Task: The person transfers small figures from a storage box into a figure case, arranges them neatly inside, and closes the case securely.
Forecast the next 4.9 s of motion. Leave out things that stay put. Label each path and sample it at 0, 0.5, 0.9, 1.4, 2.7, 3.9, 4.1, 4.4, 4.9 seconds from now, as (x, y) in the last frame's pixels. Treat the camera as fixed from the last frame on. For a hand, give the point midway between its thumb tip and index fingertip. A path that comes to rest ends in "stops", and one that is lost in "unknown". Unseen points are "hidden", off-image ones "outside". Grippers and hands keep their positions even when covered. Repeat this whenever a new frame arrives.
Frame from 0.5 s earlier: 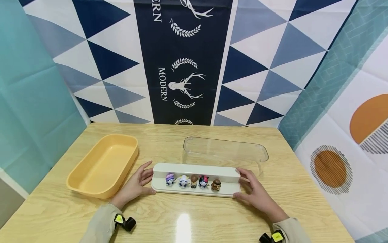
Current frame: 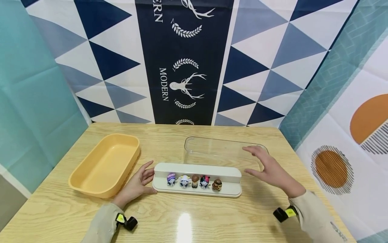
clear plastic case cover: (226, 155) (226, 155) (225, 155) (226, 155) (220, 147) (208, 140) (206, 141) (205, 143) (200, 151)
right hand: (251, 160) (248, 155) (246, 157) (246, 157) (244, 149) (240, 144) (239, 146) (237, 148) (232, 154)

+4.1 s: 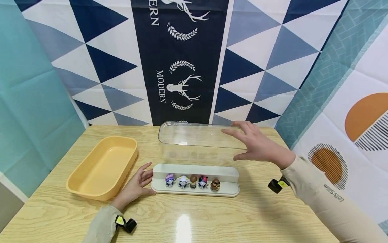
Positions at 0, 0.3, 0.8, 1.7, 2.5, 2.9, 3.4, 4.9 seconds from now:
clear plastic case cover: (203, 142) (201, 144) (197, 151) (194, 167) (194, 170) stops
right hand: (235, 146) (233, 148) (229, 154) (224, 167) (222, 171) (220, 173) stops

